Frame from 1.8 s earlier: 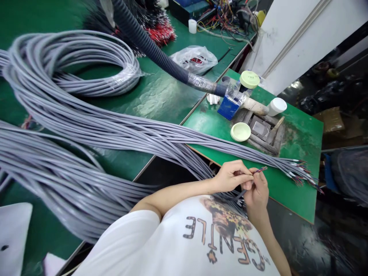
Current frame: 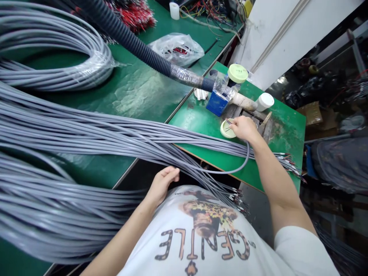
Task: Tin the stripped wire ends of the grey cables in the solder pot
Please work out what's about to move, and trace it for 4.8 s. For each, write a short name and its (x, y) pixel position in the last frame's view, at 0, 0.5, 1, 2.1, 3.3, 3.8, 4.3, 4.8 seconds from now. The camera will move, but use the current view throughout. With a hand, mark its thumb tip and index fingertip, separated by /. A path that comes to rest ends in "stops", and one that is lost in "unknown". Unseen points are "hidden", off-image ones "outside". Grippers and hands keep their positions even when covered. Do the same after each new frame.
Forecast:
grey cable with stripped wire ends: (224, 172) (228, 174) (226, 174) (218, 162) (222, 172) (219, 162) (224, 172) (228, 183)
bundle of grey cables: (109, 143) (101, 143) (97, 160) (106, 158) stops
left hand: (178, 170)/(175, 178) (173, 154)/(171, 150) (163, 176)/(168, 172) (180, 181)/(183, 177) (181, 178)/(184, 176) (181, 178)/(185, 175) (180, 181)/(184, 179) (235, 169)/(231, 160)
right hand: (231, 126)/(233, 128) (236, 127)/(238, 131) (256, 128)/(259, 135) (254, 125)/(254, 128) (248, 121)/(250, 125) (254, 124)/(256, 126) (256, 127)/(256, 135) (236, 156)/(236, 157)

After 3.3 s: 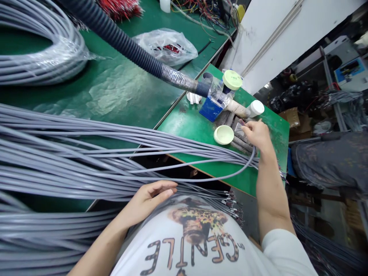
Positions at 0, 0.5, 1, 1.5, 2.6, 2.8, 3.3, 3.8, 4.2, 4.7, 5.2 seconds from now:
grey cable with stripped wire ends: (216, 179) (211, 167) (217, 179) (224, 195) (228, 197) (229, 198) (226, 195) (226, 200) (226, 201) (229, 195) (228, 198)
left hand: (173, 191)/(176, 186) (173, 191)/(176, 186) (172, 195)/(176, 191) (231, 180)/(226, 169) (226, 180)/(221, 177) (227, 183)/(225, 175) (228, 185)/(223, 180) (221, 170)/(219, 169) (219, 166)/(218, 165) (226, 176)/(223, 173) (220, 163)/(219, 162)
right hand: (241, 127)/(242, 131) (246, 129)/(247, 131) (249, 133)/(249, 141) (232, 166)/(232, 168) (232, 170)/(231, 174) (231, 167)/(229, 174) (232, 169)/(232, 175) (238, 169)/(236, 168) (230, 176)/(227, 171) (226, 160)/(227, 164) (234, 169)/(231, 163)

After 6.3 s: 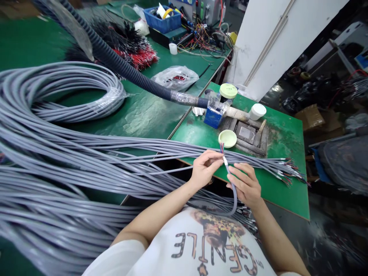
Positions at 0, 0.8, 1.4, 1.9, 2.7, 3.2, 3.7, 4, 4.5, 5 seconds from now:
grey cable with stripped wire ends: (235, 203) (236, 202) (221, 185) (221, 179) (217, 157) (211, 140) (212, 144) (250, 194) (236, 188) (233, 184)
left hand: (222, 162)/(222, 156) (219, 153)/(218, 154) outside (231, 184)/(235, 182) (231, 185)/(236, 183) (231, 186)/(236, 184) (233, 189)/(238, 186) (226, 208)/(240, 209) (233, 181)/(234, 179) (222, 166)/(222, 166)
right hand: (229, 184)/(227, 178) (230, 183)/(229, 177) (244, 132)/(242, 131) (239, 130)/(237, 129) (258, 120)/(257, 121) (260, 120)/(259, 124) (261, 123)/(259, 124) (255, 161)/(252, 155) (236, 188)/(238, 172) (231, 186)/(233, 168)

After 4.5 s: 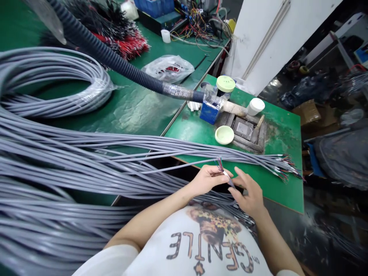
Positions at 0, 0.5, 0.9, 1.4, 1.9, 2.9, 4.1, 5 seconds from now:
grey cable with stripped wire ends: (233, 186) (230, 183) (230, 183) (231, 175) (225, 188) (223, 186) (229, 168) (235, 195)
left hand: (229, 180)/(231, 178) (219, 164)/(219, 163) (221, 165)/(218, 165) (225, 167)/(222, 167) (226, 163)/(223, 165) (225, 162)/(223, 163) (222, 158)/(223, 156) (231, 164)/(231, 162)
right hand: (233, 187)/(235, 171) (228, 184)/(230, 165) (227, 184)/(229, 164) (226, 171)/(227, 164) (229, 164)/(228, 165) (228, 164)/(227, 158) (248, 130)/(251, 132) (229, 164)/(229, 147)

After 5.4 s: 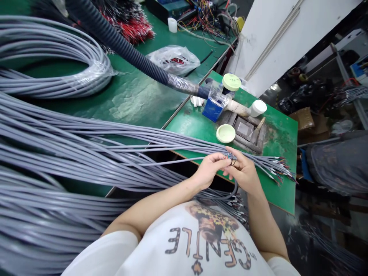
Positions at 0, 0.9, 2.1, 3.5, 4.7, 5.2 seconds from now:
left hand: (232, 161)/(226, 166) (233, 161)/(230, 166) (228, 160)/(228, 158) (237, 172)/(231, 176) (228, 156)/(224, 155) (226, 157)/(222, 156)
right hand: (225, 166)/(225, 148) (229, 167)/(226, 152) (248, 196)/(243, 191) (232, 181)/(225, 189) (227, 177)/(220, 182) (226, 176)/(222, 184)

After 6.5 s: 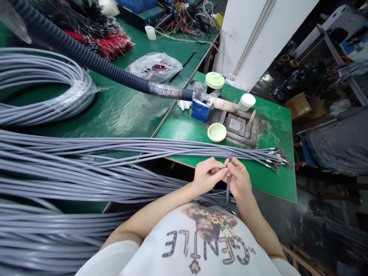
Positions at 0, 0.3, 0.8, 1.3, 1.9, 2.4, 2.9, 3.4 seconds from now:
grey cable with stripped wire ends: (228, 193) (229, 187) (236, 183) (235, 180) (236, 179) (235, 180) stops
left hand: (227, 169)/(226, 170) (223, 160)/(220, 161) (208, 154)/(209, 149) (207, 155)/(209, 151) stops
right hand: (228, 163)/(225, 166) (226, 160)/(225, 165) (222, 130)/(224, 134) (217, 130)/(220, 132) (246, 123)/(248, 126) (243, 124)/(245, 126) (227, 127)/(229, 131) (220, 129)/(222, 131)

